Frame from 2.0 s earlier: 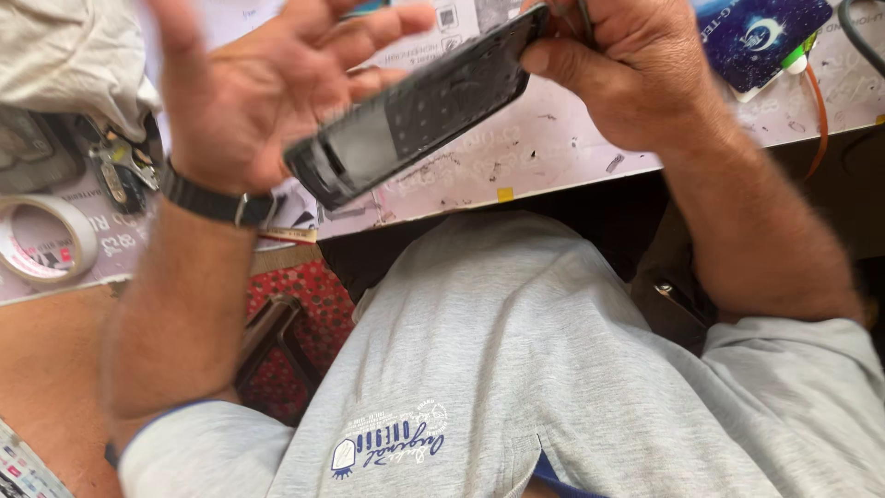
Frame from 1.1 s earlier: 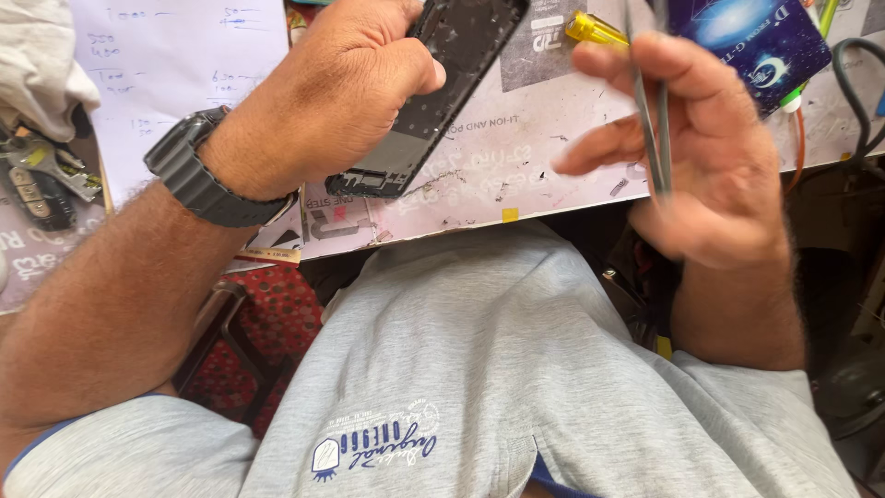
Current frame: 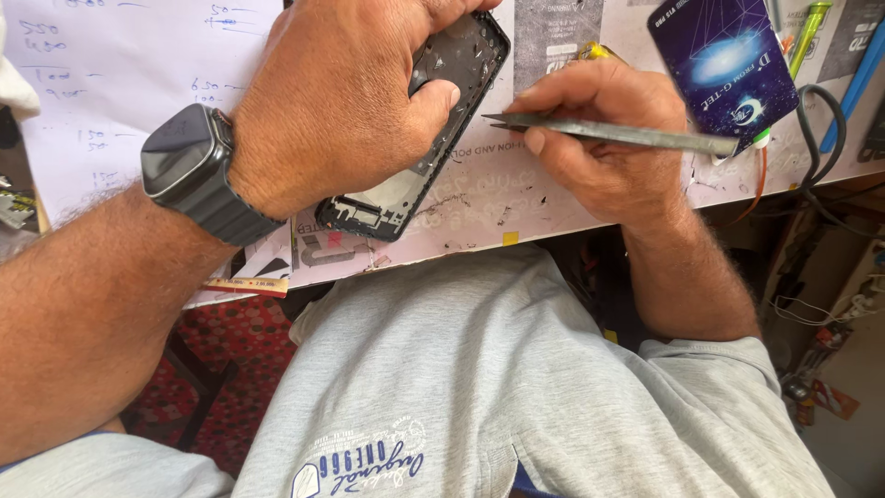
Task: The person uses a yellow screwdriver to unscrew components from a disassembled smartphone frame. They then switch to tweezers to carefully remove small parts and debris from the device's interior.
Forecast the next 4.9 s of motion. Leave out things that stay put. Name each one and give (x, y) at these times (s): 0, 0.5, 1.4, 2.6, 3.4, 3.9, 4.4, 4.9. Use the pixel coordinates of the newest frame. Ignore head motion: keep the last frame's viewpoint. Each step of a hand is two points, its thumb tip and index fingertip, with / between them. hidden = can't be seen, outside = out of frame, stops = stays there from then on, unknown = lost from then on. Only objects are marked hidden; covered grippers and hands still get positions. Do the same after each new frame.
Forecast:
metal tweezers: (611, 133) (642, 87) (617, 35) (638, 37) (635, 32) (642, 32) (608, 57) (593, 83)
left hand: (439, 85)/(471, 14) (443, 87)/outside (445, 85)/outside (437, 89)/(480, 0) (446, 89)/outside (446, 82)/outside (443, 94)/(467, 11) (444, 87)/(416, 59)
right hand: (532, 123)/(536, 105) (547, 93)/(571, 78) (551, 40)/(570, 42) (547, 45)/(573, 43) (552, 43)/(574, 41) (549, 47)/(574, 45) (520, 73)/(544, 65) (498, 112)/(515, 108)

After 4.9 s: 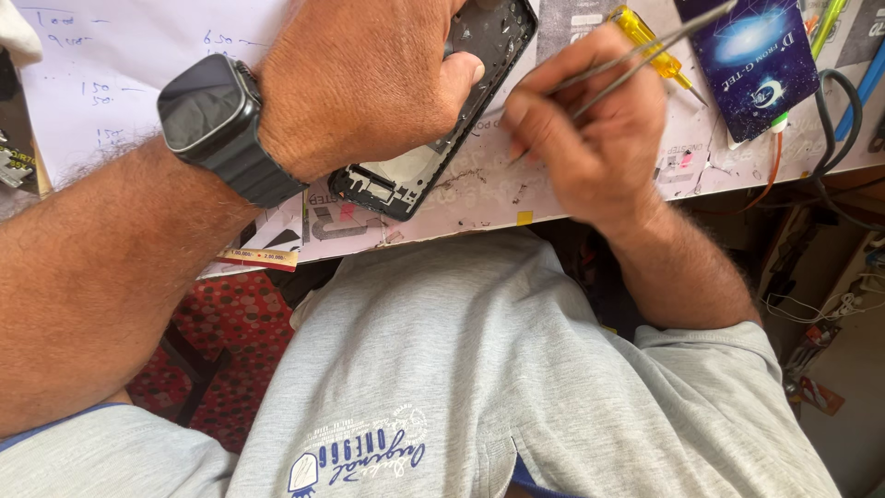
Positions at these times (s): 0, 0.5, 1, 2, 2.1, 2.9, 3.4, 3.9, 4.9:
metal tweezers: (619, 69) (632, 83) (630, 75) (574, 129) (576, 129) (649, 53) (620, 82) (619, 89) (588, 134)
left hand: (466, 66)/(438, 35) (461, 71)/(455, 22) (465, 70)/(459, 19) (467, 58)/(432, 30) (467, 55)/(433, 28) (461, 65)/outside (470, 59)/outside stops
right hand: (519, 95)/(538, 92) (529, 91)/(545, 88) (527, 93)/(546, 90) (490, 139)/(511, 130) (490, 135)/(513, 129) (540, 73)/(561, 67) (519, 98)/(547, 83) (528, 93)/(547, 88) (521, 114)/(537, 115)

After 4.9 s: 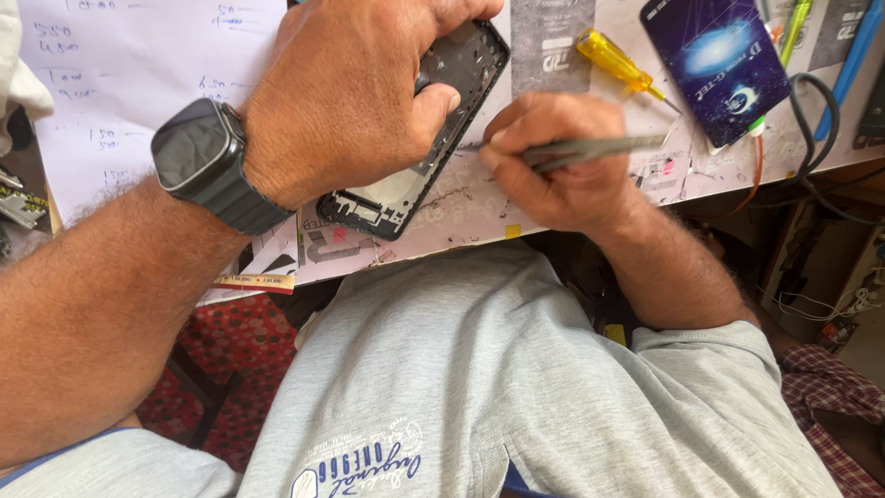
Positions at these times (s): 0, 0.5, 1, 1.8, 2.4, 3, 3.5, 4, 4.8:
black smartphone frame: (425, 138) (423, 139) (427, 134) (437, 125) (431, 134) (431, 133) (433, 130) (432, 133) (427, 135)
metal tweezers: (567, 149) (591, 134) (540, 166) (535, 175) (571, 130) (597, 99) (544, 149) (595, 106) (615, 126)
left hand: (445, 92)/outside (448, 97)/(484, 7) (451, 87)/(435, 45) (460, 77)/(421, 73) (449, 87)/(412, 79) (455, 88)/(419, 64) (453, 86)/(412, 72) (450, 88)/(426, 62) (446, 86)/(417, 64)
right hand: (502, 133)/(517, 134) (496, 121)/(518, 116) (472, 168)/(491, 164) (470, 177)/(485, 176) (482, 144)/(506, 142) (503, 118)/(521, 118) (475, 166)/(493, 160) (480, 157)/(496, 158) (512, 132)/(530, 124)

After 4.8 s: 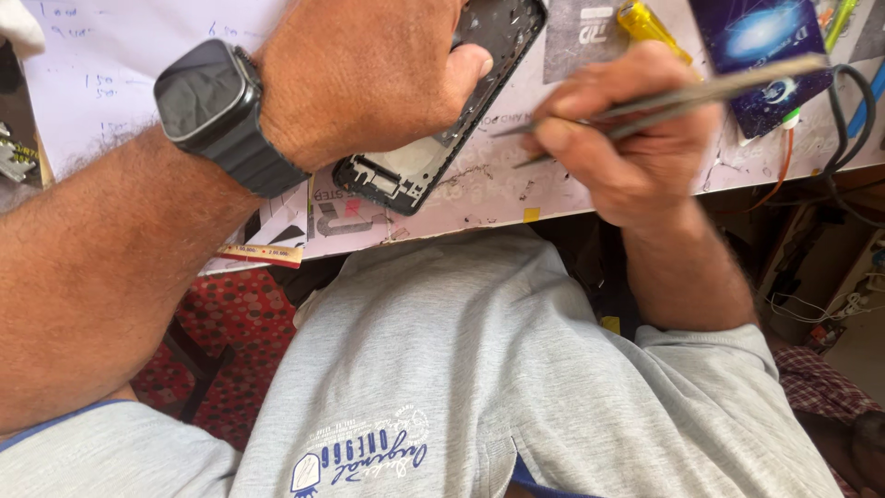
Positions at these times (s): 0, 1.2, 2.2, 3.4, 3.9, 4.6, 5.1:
black smartphone frame: (451, 107) (450, 103) (450, 102) (451, 104) (452, 102) (355, 254) (404, 145)
metal tweezers: (657, 107) (562, 202) (587, 198) (591, 163) (585, 186) (461, 288) (508, 222)
left hand: (476, 54)/(446, 28) (477, 52)/(433, 35) (476, 53)/(428, 37) (480, 53)/(453, 17) (481, 58)/(471, 7) (373, 216)/(385, 153) (424, 102)/(446, 34)
right hand: (543, 108)/(564, 99) (514, 157)/(552, 176) (512, 157)/(550, 169) (532, 140)/(565, 148) (518, 153)/(557, 163) (417, 289)/(430, 284) (456, 209)/(469, 209)

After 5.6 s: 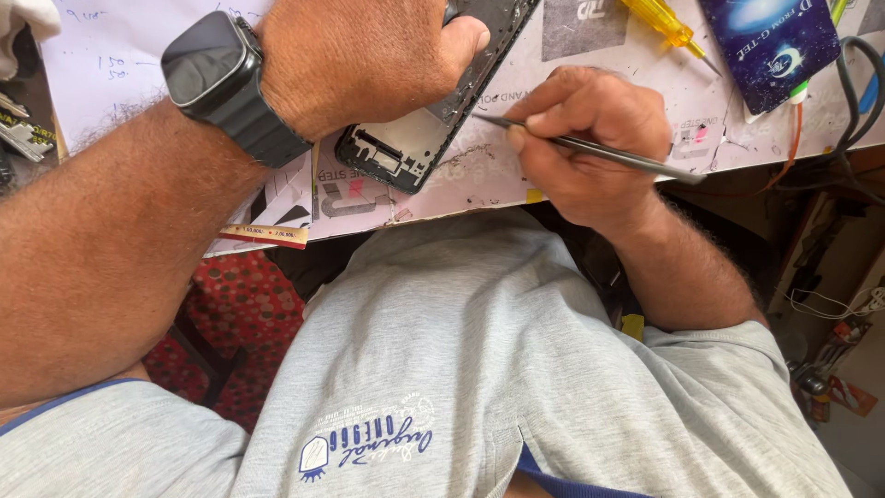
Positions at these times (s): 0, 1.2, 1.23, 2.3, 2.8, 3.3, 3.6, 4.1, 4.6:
metal tweezers: (588, 147) (547, 188) (544, 192) (557, 176) (566, 167) (580, 142) (576, 148) (584, 136) (550, 180)
left hand: (473, 30)/(421, 31) (479, 30)/(426, 24) (480, 30)/(425, 26) (479, 33)/(433, 23) (479, 34)/(440, 12) (467, 37)/(436, 11) (478, 37)/outside (463, 38)/outside (482, 39)/outside
right hand: (507, 128)/(536, 131) (484, 149)/(514, 154) (482, 150)/(511, 156) (488, 144)/(524, 146) (488, 135)/(524, 137) (502, 119)/(540, 119) (507, 119)/(541, 120) (510, 117)/(550, 108) (498, 126)/(528, 141)

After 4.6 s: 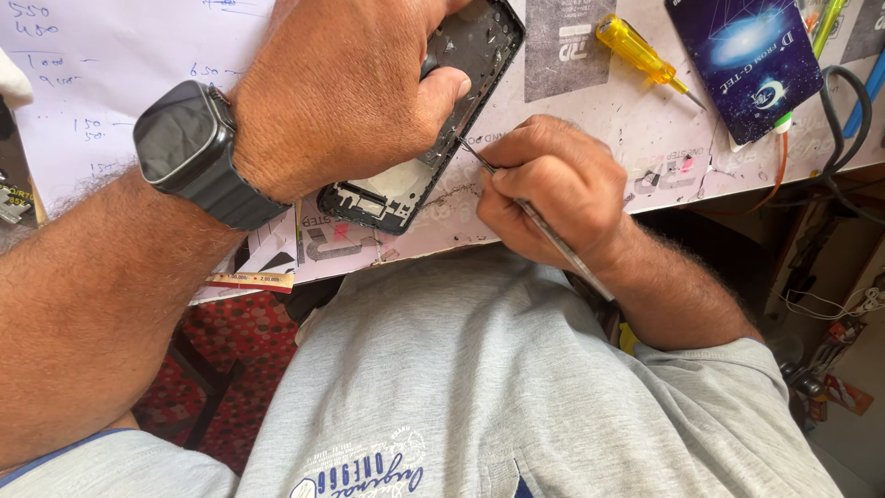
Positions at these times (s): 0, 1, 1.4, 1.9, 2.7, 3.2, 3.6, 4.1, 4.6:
black smartphone frame: (431, 125) (430, 125) (424, 131) (428, 129) (433, 129) (435, 135) (429, 131) (430, 133) (424, 142)
metal tweezers: (536, 220) (579, 203) (546, 211) (590, 187) (606, 158) (619, 188) (606, 153) stops
left hand: (464, 80)/(476, 2) (455, 83)/(466, 10) (456, 81)/outside (454, 78)/outside (463, 85)/outside (457, 85)/outside (461, 79)/outside (459, 80)/outside (454, 85)/outside
right hand: (483, 163)/(513, 181) (514, 133)/(543, 145) (480, 170)/(518, 169) (512, 150)/(541, 149) (525, 114)/(556, 119) (552, 140)/(579, 142) (561, 113)/(555, 97) (481, 111)/(497, 102) (692, 16)/(704, 5)

